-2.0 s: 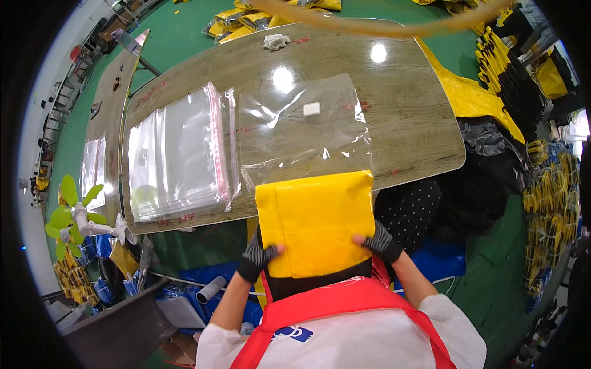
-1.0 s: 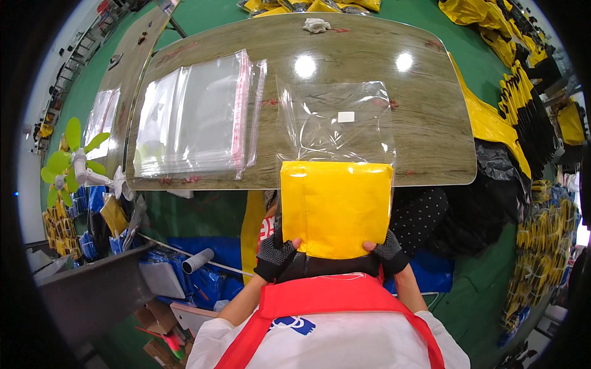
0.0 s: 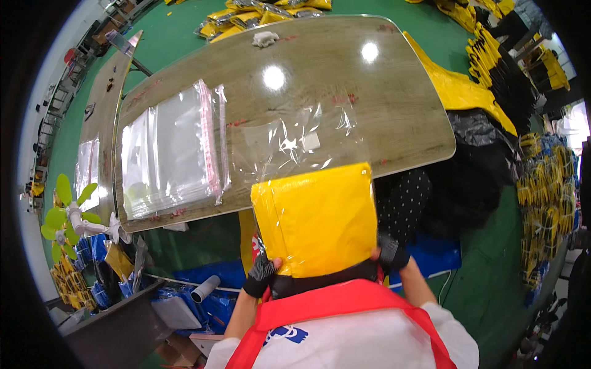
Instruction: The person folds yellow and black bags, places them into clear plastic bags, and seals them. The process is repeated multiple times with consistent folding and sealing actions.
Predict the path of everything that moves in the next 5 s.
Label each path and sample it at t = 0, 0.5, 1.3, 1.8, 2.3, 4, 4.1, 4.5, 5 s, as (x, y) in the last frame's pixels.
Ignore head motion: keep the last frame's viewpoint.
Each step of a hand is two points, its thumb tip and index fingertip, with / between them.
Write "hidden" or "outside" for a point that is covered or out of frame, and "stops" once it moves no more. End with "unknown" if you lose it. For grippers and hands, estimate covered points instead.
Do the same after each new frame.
yellow and black bag: (317, 226) (319, 228) (330, 228) (333, 226) (325, 182) (347, 100) (347, 100) (320, 117) (307, 202)
clear plastic bag: (307, 180) (316, 186) (326, 199) (331, 211) (324, 173) (346, 104) (345, 104) (319, 121) (307, 200)
left hand: (279, 256)/(278, 242) (271, 226)/(272, 206) (279, 219)/(278, 207) (275, 206)/(277, 197) (281, 236)/(278, 210) (302, 130)/(296, 102) (302, 133)/(292, 105) (217, 116)/(231, 98) (81, 185)/(131, 172)
right hand: (367, 240)/(359, 226) (359, 217)/(354, 208) (368, 205)/(362, 199) (366, 198)/(360, 194) (381, 230)/(375, 188) (439, 118)/(438, 90) (430, 116)/(427, 95) (420, 93)/(415, 86) (458, 113)/(458, 112)

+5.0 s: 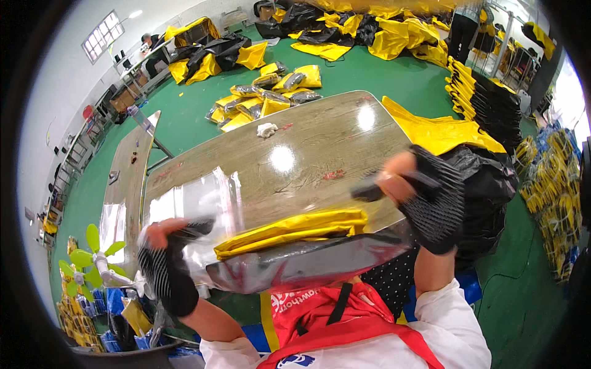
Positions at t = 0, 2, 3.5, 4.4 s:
yellow and black bag: (305, 249) (308, 268) (266, 94) (266, 94)
clear plastic bag: (305, 247) (308, 262) (266, 94) (266, 94)
yellow and black bag: (462, 152) (462, 152) (455, 135) (313, 198)
left hand: (148, 223)/(183, 223) (258, 223)/(255, 216) (313, 166)/(328, 180) (200, 228)/(200, 224)
right hand: (374, 168)/(379, 166) (358, 189)/(346, 190) (456, 169)/(452, 165) (400, 189)/(416, 182)

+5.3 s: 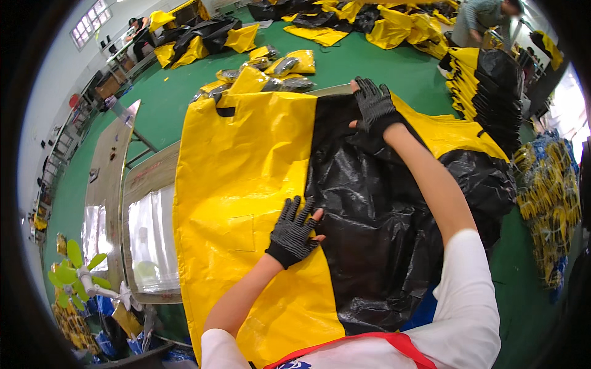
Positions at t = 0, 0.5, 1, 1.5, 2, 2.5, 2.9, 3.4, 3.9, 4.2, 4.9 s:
yellow and black bag: (314, 217) (296, 247) (309, 273) (316, 279) (307, 281) (299, 281) (302, 279) (311, 281) (321, 286) (316, 266) (301, 262)
left hand: (320, 237)/(320, 210) (305, 219)/(301, 194) (256, 250)/(252, 235) (221, 226)/(216, 196) (220, 320)/(203, 302) (243, 352)/(239, 341) (209, 322)/(204, 316) (234, 332)/(219, 326) (265, 298)/(254, 276) (346, 279)/(353, 266) (201, 337)/(197, 322)
right hand: (354, 120)/(357, 90) (377, 287)/(362, 270) (386, 294)/(373, 291) (368, 282)/(375, 254) (388, 212)/(395, 187) (323, 337)/(302, 322) (334, 335)/(320, 325) (385, 223)/(392, 196) (377, 315)/(375, 308) (363, 270)/(365, 260) (343, 210)/(346, 208)

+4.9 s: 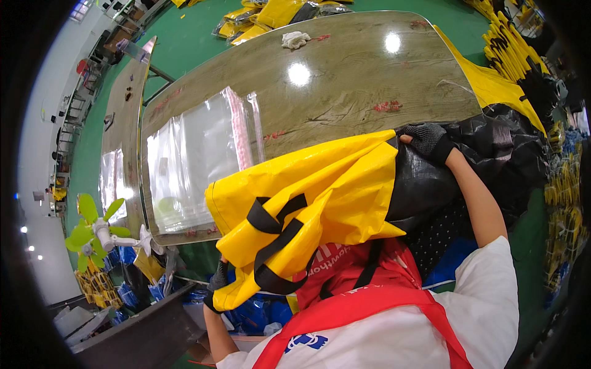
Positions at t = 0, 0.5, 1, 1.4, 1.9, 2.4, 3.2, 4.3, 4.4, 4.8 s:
yellow and black bag: (356, 189) (357, 177) (368, 177) (384, 183) (378, 179) (368, 174) (345, 167) (331, 177) (357, 160) (365, 157)
left hand: (228, 277)/(224, 259) (216, 200)/(214, 198) (214, 203)/(212, 200) (224, 201)/(221, 200) (301, 161)/(294, 132) (442, 193)/(443, 151) (400, 141)/(412, 124) (273, 208)/(275, 180) (353, 153)/(340, 137) (401, 140)/(413, 123)
right hand: (401, 137)/(402, 135) (443, 139)/(450, 121) (494, 137)/(494, 138) (479, 132)/(486, 126) (439, 137)/(446, 134) (468, 130)/(473, 123) (407, 181)/(401, 161) (304, 185)/(306, 163) (319, 188)/(313, 173) (344, 187)/(333, 179)

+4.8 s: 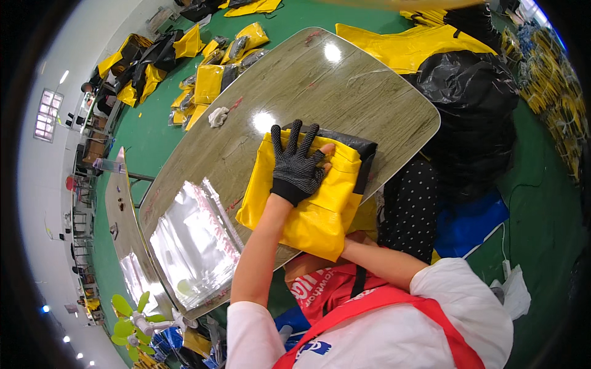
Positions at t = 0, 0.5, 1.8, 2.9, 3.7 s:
yellow and black bag: (307, 192) (314, 188) (320, 207) (338, 150) (362, 196)
clear plastic bag: hidden hidden (191, 245) (191, 245) (212, 215)
left hand: (326, 163)/(327, 142) (319, 160)/(318, 138) (314, 157)/(316, 143) (224, 147)/(214, 141) (278, 224)/(272, 208)
right hand: (307, 222)/(297, 219) (318, 176)/(308, 148) (373, 215)/(352, 182) (376, 154)/(367, 147) (409, 185)/(395, 170)

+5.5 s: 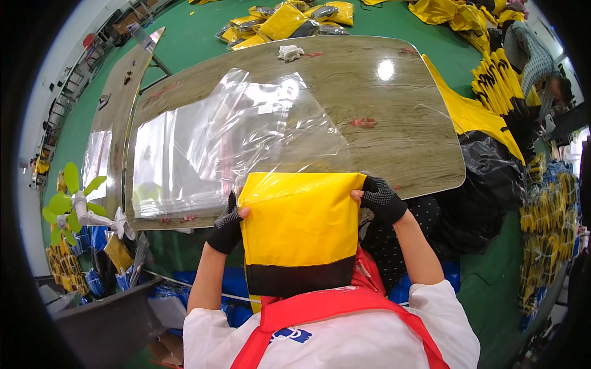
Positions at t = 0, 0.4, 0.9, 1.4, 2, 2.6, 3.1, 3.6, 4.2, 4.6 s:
yellow and black bag: (300, 231) (305, 236) (308, 233) (311, 235) (314, 234) (325, 238) (321, 241) (330, 240) (316, 187) (343, 181)
clear plastic bag: (272, 143) (272, 143) (302, 128) (306, 144) (313, 181) (323, 198) (322, 218) (333, 220) (317, 180) (350, 183)
left hand: (250, 209)/(253, 189) (260, 214)/(258, 201) (265, 207)/(251, 187) (268, 219)/(268, 216) (284, 270)/(278, 243) (286, 228)/(283, 215) (285, 239)/(288, 224) (294, 234)/(292, 220) (305, 249)/(297, 228) (332, 255)/(332, 240)
right hand: (353, 192)/(346, 184) (348, 177)/(344, 179) (365, 187)/(364, 186) (361, 225)/(360, 224) (353, 260)/(357, 234) (361, 232)/(358, 221) (362, 238)/(358, 222) (366, 227)/(361, 222) (373, 238)/(381, 201) (375, 210)/(386, 181)

